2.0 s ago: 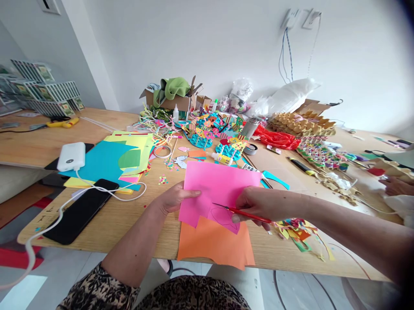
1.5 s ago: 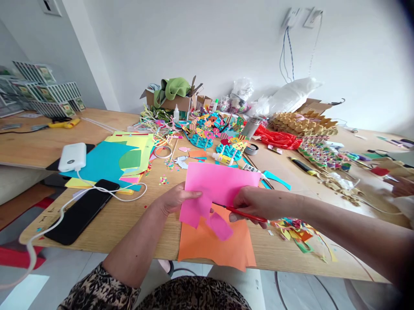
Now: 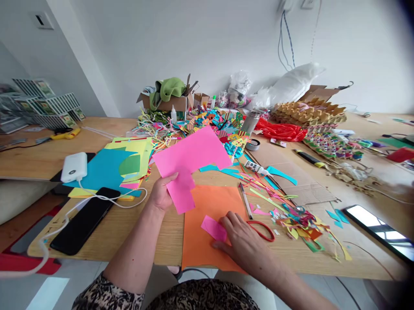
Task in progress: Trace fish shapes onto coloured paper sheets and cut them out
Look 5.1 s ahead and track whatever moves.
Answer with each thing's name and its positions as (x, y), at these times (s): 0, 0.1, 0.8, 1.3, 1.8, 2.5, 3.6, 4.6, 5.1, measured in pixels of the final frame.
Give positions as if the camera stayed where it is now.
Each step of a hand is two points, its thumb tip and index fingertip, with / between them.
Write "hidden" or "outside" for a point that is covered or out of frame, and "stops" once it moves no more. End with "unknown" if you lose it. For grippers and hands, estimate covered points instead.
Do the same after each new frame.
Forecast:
large pink paper sheet: (189, 158) (175, 152) (155, 148) (156, 147) (158, 152) (176, 158) (208, 197) (211, 200) (210, 201)
small pink paper piece: (214, 228) (213, 227) (213, 227) (211, 221) hidden hidden (197, 154) stops
red-handled scissors: (257, 229) (257, 229) (257, 229) (257, 229) (257, 229) (257, 229) (253, 234) (267, 225) (262, 218)
left hand: (178, 173)/(180, 165) (168, 168)/(170, 159) (153, 164)/(154, 155) (153, 165)/(154, 156) (156, 166)/(156, 161) (169, 167)/(167, 165) (194, 188)/(187, 197) (199, 196)/(193, 202) (193, 195)/(184, 197)
right hand: (216, 240)/(221, 233) (217, 239)/(219, 234) (223, 237)/(217, 232) (229, 237)/(223, 241) (208, 155)/(207, 158) (223, 150)/(221, 153) (250, 221)/(254, 225) (272, 228)/(273, 233) (266, 220)/(272, 228)

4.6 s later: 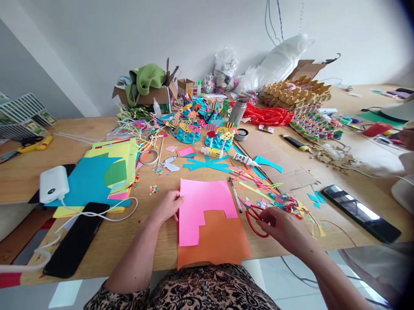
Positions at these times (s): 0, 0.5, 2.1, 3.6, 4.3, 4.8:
large pink paper sheet: (202, 201) (197, 204) (184, 224) stops
red-handled scissors: (255, 218) (250, 209) (254, 212) stops
green paper sheet: (116, 173) (116, 173) (116, 173) (118, 165) (184, 157) (228, 201)
left hand: (190, 200)/(184, 205) (184, 198)/(175, 203) (190, 213)/(194, 214) unknown
right hand: (259, 220)/(261, 224) (254, 212)/(260, 218) unknown

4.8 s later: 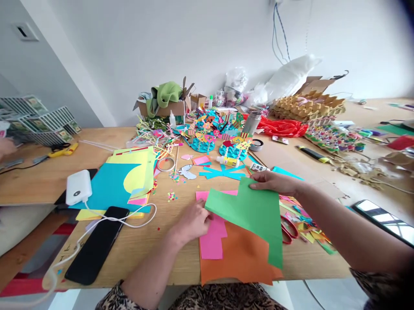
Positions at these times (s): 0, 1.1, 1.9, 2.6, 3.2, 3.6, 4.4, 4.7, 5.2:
green paper sheet: (252, 211) (240, 205) (236, 195) (240, 195) (235, 206) (218, 217) (225, 210) (220, 217) (222, 219)
left hand: (205, 218)/(212, 223) (211, 203)/(206, 201) (208, 199)/(203, 196) (207, 199)/(202, 197) (200, 189)/(212, 198) (207, 214)/(213, 202) (199, 197)/(201, 187) (199, 197)/(194, 182) (196, 201)/(201, 190)
right hand: (251, 187)/(249, 190) (247, 182)/(247, 184) (248, 185)/(250, 184) (255, 183)/(257, 185) (255, 221)/(243, 212) (239, 233)/(235, 217) (252, 195)/(258, 195) (246, 220)/(256, 228) (250, 221)/(260, 229)

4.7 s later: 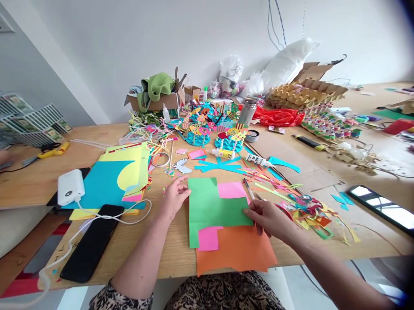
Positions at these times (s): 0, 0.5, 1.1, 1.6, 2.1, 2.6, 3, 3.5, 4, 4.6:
white paper fish template: (181, 162) (181, 162) (181, 162) (181, 162) (181, 162) (180, 162) (179, 163) (186, 147) (246, 198) (234, 206)
left hand: (193, 191)/(189, 176) (191, 195)/(196, 184) (207, 218)/(218, 220) (211, 221)/(218, 224) stops
right hand: (241, 212)/(251, 218) (246, 212)/(255, 220) (246, 212)/(254, 218) (208, 181)/(212, 185) (185, 173)/(188, 168) (183, 164)/(180, 160) (179, 161)/(180, 157) (190, 148)/(191, 147) (250, 198)/(246, 188) (237, 202)/(236, 201)

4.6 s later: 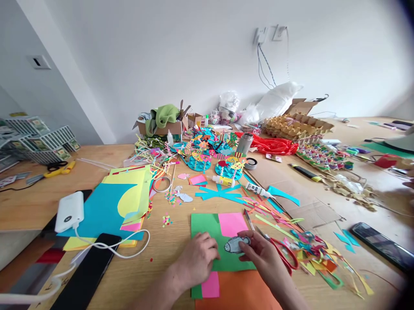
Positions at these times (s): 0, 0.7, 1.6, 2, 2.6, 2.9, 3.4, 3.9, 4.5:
white paper fish template: (235, 245) (238, 253) (238, 253) (238, 253) (243, 237) (218, 210) (185, 187) stops
white paper fish template: (186, 197) (186, 197) (186, 197) (186, 197) (186, 197) (186, 197) (186, 197) (183, 196) (198, 193)
left hand: (211, 258)/(219, 262) (214, 265)/(217, 267) (220, 264)/(229, 259) (222, 264)/(228, 260) (224, 264)/(223, 263) (224, 263)/(223, 263) (226, 263)/(223, 262) (226, 262)/(223, 262) (221, 262)/(222, 262)
right hand: (238, 240)/(237, 237) (242, 249)/(242, 251) (243, 250)/(243, 252) (246, 259)/(242, 251) (251, 241)/(249, 238) (223, 212)/(222, 208) (188, 187)/(188, 182) (183, 198)/(186, 198) (201, 188)/(201, 194)

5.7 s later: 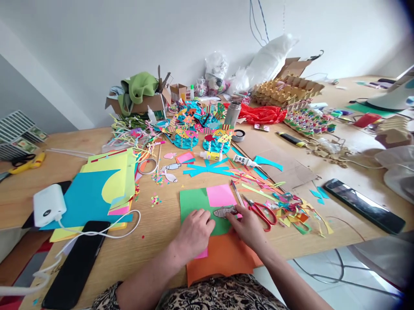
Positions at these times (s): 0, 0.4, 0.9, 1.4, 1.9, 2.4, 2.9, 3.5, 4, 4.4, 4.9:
left hand: (209, 227)/(209, 230) (210, 228)/(213, 227) (211, 228)/(214, 226) (212, 229)/(221, 217) (213, 229)/(221, 217) (212, 229)/(220, 217) (213, 229)/(220, 217) (213, 230)/(222, 219) (213, 229)/(222, 219) (215, 229)/(221, 219) (221, 231)/(225, 219)
right hand: (227, 213)/(231, 218) (228, 212)/(231, 223) (229, 211)/(236, 219) (229, 224)/(227, 218) (228, 224)/(227, 214) (230, 223)/(227, 216) (233, 222)/(229, 221) stops

